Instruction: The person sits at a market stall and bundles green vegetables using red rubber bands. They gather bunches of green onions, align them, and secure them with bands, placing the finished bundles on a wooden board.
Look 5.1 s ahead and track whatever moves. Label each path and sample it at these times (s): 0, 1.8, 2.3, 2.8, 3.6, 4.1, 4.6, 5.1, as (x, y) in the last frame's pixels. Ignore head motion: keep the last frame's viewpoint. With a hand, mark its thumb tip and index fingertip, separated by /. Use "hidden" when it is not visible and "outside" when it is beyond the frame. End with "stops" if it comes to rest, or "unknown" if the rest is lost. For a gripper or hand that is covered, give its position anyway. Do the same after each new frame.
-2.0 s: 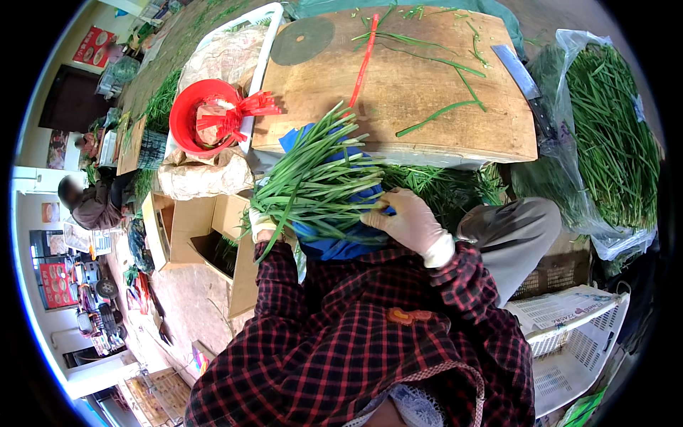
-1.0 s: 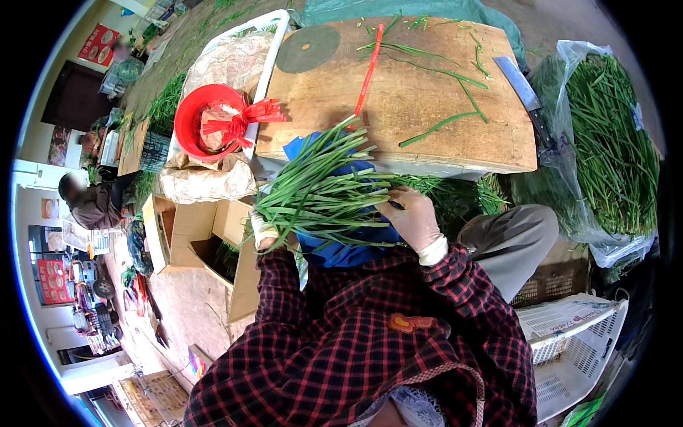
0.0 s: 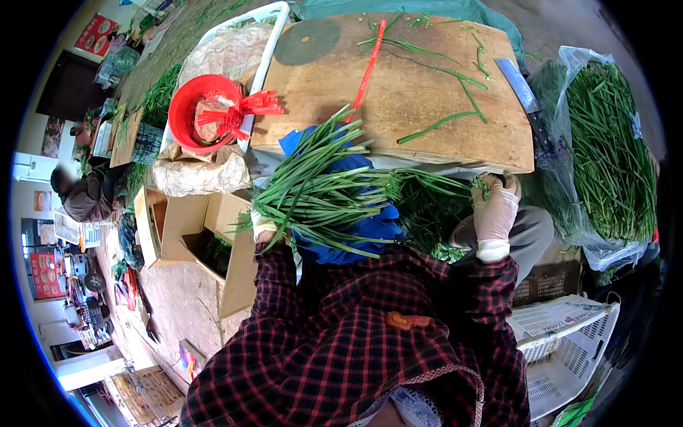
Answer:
small bunch of green chives: (316, 190) (321, 190) (313, 189) (317, 190) (313, 189) (327, 110) (367, 211) (389, 209)
left hand: (256, 197)/(270, 185) (280, 199)/(284, 188) (276, 197)/(278, 189) (275, 194)/(280, 187) (238, 191)/(251, 182) (195, 70)/(226, 70) (330, 295)/(350, 283) (408, 200)/(388, 154)
right hand: (466, 188)/(475, 177) (427, 206)/(431, 197) (367, 217)/(368, 207) (372, 219)/(383, 200) (499, 194)/(490, 196) (386, 242)/(342, 208) (418, 176)/(387, 168) (403, 192)/(399, 172)

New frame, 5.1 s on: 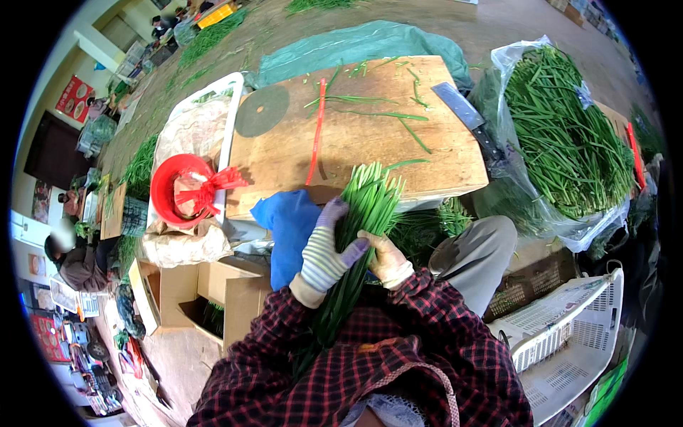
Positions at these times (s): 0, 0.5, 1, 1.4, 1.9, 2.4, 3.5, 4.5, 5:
small bunch of green chives: (350, 254) (354, 244) (341, 266) (340, 265) (340, 266) (345, 272) (351, 281) (316, 260) (345, 261)
left hand: (364, 243)/(339, 206) (362, 278)/(375, 257) (346, 295)/(357, 270) (343, 299)/(353, 270) (343, 297)/(354, 270) (351, 301)/(355, 262) (357, 307)/(356, 268) (327, 292)/(330, 248) (354, 285)/(368, 273)
right hand: (360, 236)/(354, 219) (368, 249)/(367, 224) (403, 231)/(399, 222) (413, 223)/(418, 213) (430, 205)/(433, 202) (428, 189)/(420, 193) (373, 230)/(375, 223) (417, 257)/(428, 232) (378, 241)/(383, 214)

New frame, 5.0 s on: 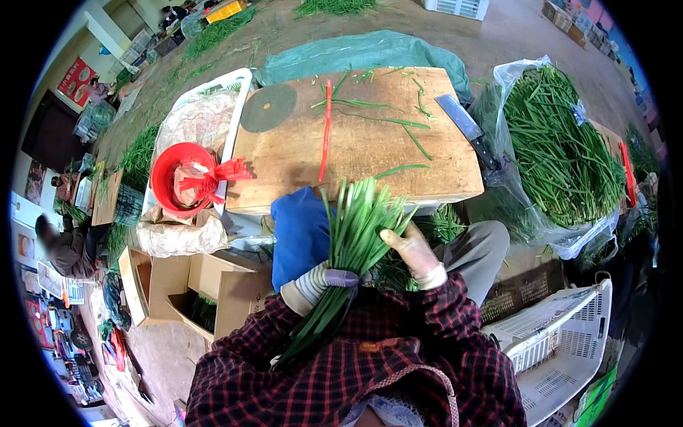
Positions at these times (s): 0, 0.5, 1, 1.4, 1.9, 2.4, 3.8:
small bunch of green chives: (347, 256) (298, 292) (318, 131) (305, 110) (381, 164) (376, 55) (312, 134)
left hand: (356, 278)/(369, 269) (328, 266)/(357, 254) (372, 175)/(360, 145) (370, 158)/(369, 145) (333, 165)/(334, 143) (353, 165)/(349, 139) (324, 148)/(332, 116)
right hand: (380, 238)/(385, 213) (354, 254)/(334, 229) (347, 170)/(360, 134) (371, 172)/(377, 132) (431, 145)/(428, 135) (400, 82)/(407, 77) (335, 187)/(333, 174)

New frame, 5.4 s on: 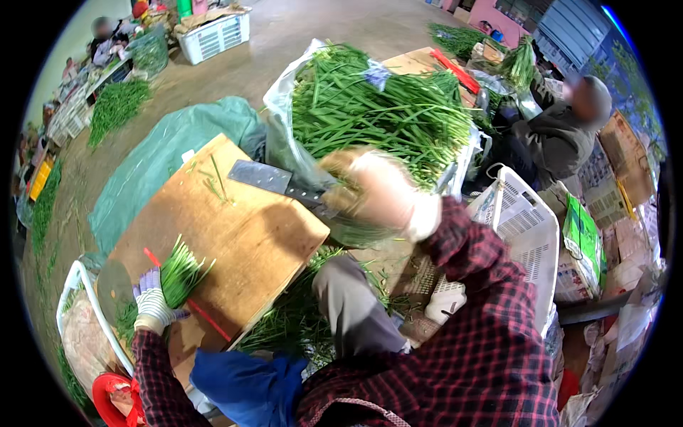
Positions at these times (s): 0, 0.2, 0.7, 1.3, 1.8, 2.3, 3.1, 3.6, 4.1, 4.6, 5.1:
large bunch of green chives: hidden hidden hidden (421, 116) (403, 127) (402, 136) (394, 136) (381, 149) (357, 172) (371, 179) (270, 270)
left hand: (187, 312)/(156, 265) (270, 243)/(252, 204) (398, 131)/(396, 153) (391, 129)/(410, 162) (412, 156)/(414, 159) (408, 146)/(417, 151) (403, 142)/(410, 153) (367, 160)/(379, 163) (334, 187)/(356, 187) (344, 220)/(361, 215) (268, 322)/(280, 310)
right hand: (331, 194)/(329, 168) (476, 92)/(481, 89) (440, 134)/(446, 123) (449, 130)/(456, 132) (421, 184)/(426, 158) (433, 145)/(440, 149) (436, 141)/(441, 156) (400, 181)/(402, 186) (425, 203)/(427, 205) (381, 228)/(401, 208) (296, 319)/(307, 302)

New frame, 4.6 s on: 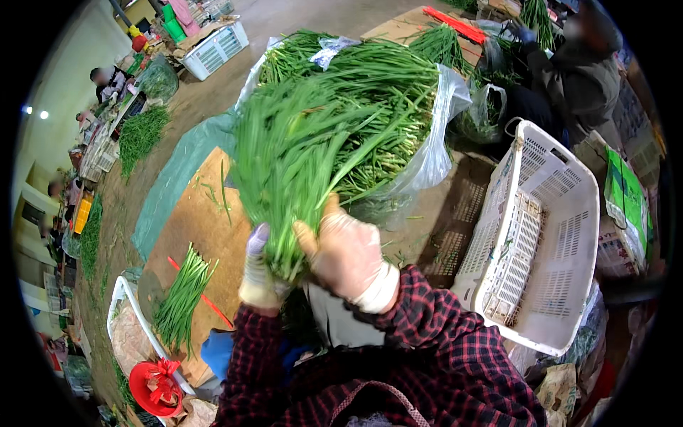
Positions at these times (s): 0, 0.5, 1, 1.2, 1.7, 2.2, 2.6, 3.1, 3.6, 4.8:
large bunch of green chives: (288, 176) (253, 266) (253, 274) (261, 285) (263, 289) (267, 326) (269, 324) (273, 323) (184, 299) (193, 250)
left hand: (262, 222)/(294, 211) (251, 312)/(266, 301) (261, 319)/(275, 305) (271, 336)/(282, 325) (278, 341)/(289, 331) (276, 385)/(283, 373) (275, 392)/(277, 372) (257, 300)/(276, 304) (198, 301)/(175, 261) (168, 224)/(166, 207)
right hand: (300, 224)/(333, 198) (277, 309)/(295, 293) (284, 315)/(306, 295) (294, 332)/(303, 324) (297, 338)/(307, 330) (286, 279)/(278, 287) (282, 278)/(272, 286) (273, 282)/(267, 286) (152, 293)/(143, 263) (230, 279)/(224, 242)

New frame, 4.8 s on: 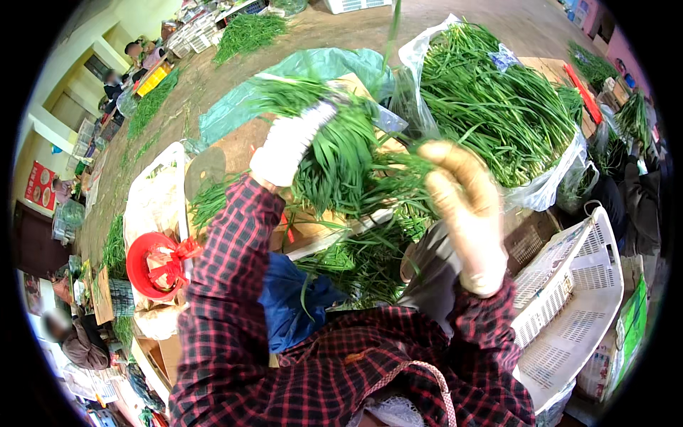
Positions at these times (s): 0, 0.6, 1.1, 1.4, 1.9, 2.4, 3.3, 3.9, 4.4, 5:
large bunch of green chives: (331, 144) (315, 150) (286, 160) (270, 170) (278, 196) (264, 261) (261, 334) (259, 278) (253, 283) (258, 286)
left hand: (323, 105)/(326, 89) (263, 87)/(285, 85) (218, 104)/(237, 104) (199, 115)/(217, 119) (183, 154)/(203, 145) (170, 233)/(197, 255) (147, 327)/(186, 354) (170, 269)/(181, 258) (175, 280)/(189, 265) (176, 290)/(191, 277)
right hand: (423, 185)/(430, 150) (363, 282)/(371, 277) (347, 241)/(354, 234) (369, 283)/(377, 274) (324, 263)/(325, 255) (316, 236)/(332, 208) (365, 255)/(370, 248) (334, 274)/(320, 278) (385, 243)/(381, 248) (365, 226)/(372, 226)

